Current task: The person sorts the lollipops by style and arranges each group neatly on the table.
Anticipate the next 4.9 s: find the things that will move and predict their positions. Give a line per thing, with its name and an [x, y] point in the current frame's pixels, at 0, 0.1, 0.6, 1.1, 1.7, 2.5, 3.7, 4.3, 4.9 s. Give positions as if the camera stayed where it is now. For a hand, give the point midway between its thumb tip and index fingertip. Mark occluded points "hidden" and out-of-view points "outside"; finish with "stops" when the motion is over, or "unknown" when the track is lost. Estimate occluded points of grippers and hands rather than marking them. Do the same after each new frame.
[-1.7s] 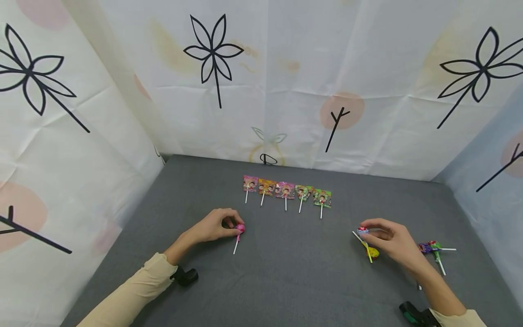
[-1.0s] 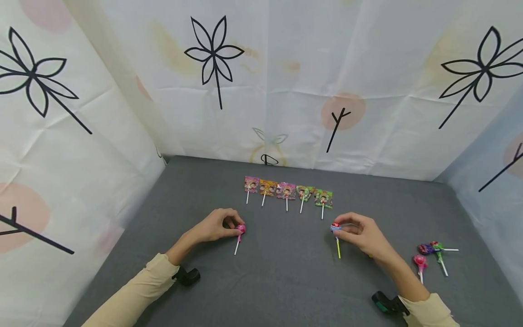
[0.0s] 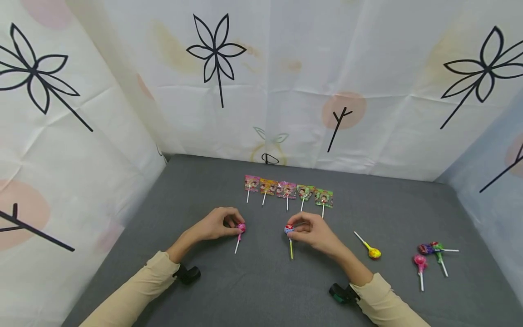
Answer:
blue lollipop with yellow stick: [290, 237] [288, 237] [278, 238] [261, 238] [251, 238] stops
right hand: [287, 232] [284, 231] [275, 232] [260, 232] [249, 232] [250, 230] [292, 226] [330, 233] [369, 236]

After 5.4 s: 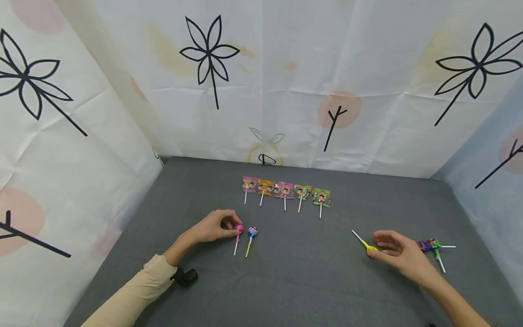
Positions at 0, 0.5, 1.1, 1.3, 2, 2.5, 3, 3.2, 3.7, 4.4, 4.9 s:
yellow round lollipop: [367, 246] [367, 246] [368, 246] [367, 242] [355, 237] [344, 235] [336, 239] [334, 239] [327, 241] [307, 236] [290, 238]
right hand: [371, 244] [367, 251] [368, 252] [367, 249] [357, 242] [347, 236] [339, 236] [336, 235] [325, 235] [304, 229] [289, 232]

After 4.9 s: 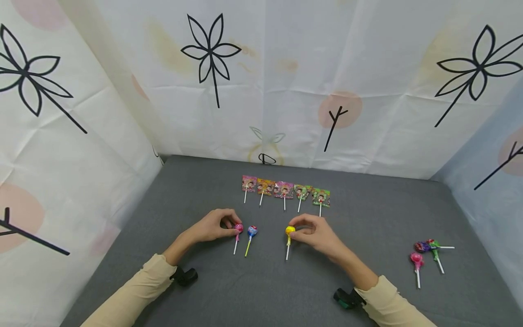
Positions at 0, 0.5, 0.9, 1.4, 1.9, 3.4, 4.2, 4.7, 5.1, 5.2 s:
yellow round lollipop: [289, 238] [274, 240] [267, 240] stops
right hand: [289, 232] [275, 233] [267, 234] [263, 235] [263, 236] [328, 229] [409, 238] [423, 243] stops

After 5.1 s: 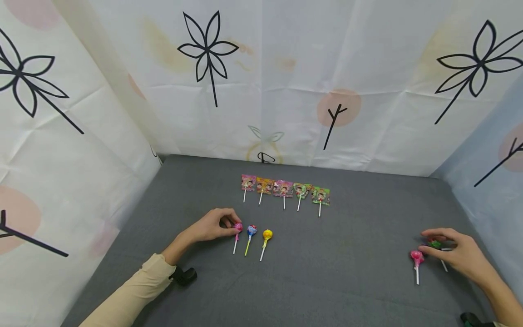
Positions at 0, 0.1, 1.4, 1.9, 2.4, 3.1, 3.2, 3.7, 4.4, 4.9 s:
green round lollipop: [437, 249] [437, 249] [436, 249] [441, 239] [443, 230] [393, 237] [386, 237] [356, 237] [322, 237] [304, 239]
right hand: [421, 244] [423, 244] [428, 241] [434, 230] [437, 221] [389, 231] [383, 231] [353, 231] [321, 231] [302, 233]

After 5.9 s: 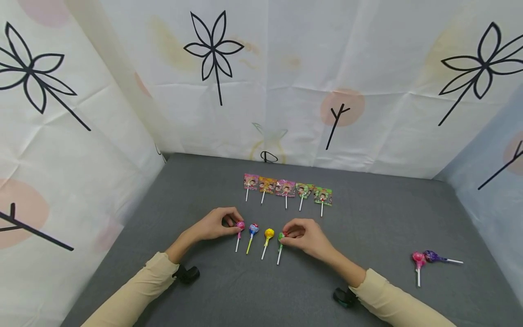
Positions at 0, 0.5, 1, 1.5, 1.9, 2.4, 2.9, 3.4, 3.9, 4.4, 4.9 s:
large pink round lollipop: [418, 265] [418, 265] [418, 265] [418, 265] [417, 262] [416, 259] [415, 255] [419, 257] [420, 260] [422, 256] [404, 249]
right hand: [280, 239] [279, 239] [291, 237] [324, 240] [365, 241] [400, 245] [414, 247] [414, 252] [411, 255] [412, 249] [396, 242]

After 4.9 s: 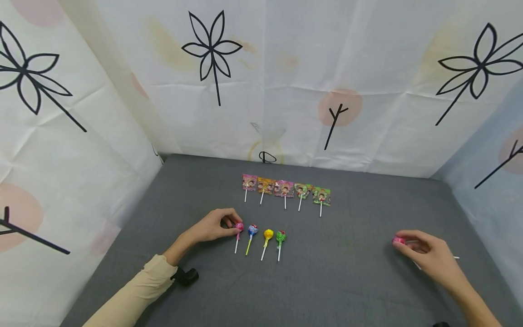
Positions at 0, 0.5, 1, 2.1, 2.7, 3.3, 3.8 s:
large pink round lollipop: [404, 248] [378, 242] [359, 242] [312, 247] [298, 247] [293, 246] [293, 246]
right hand: [395, 241] [370, 235] [352, 234] [312, 242] [299, 242] [292, 242] [292, 242]

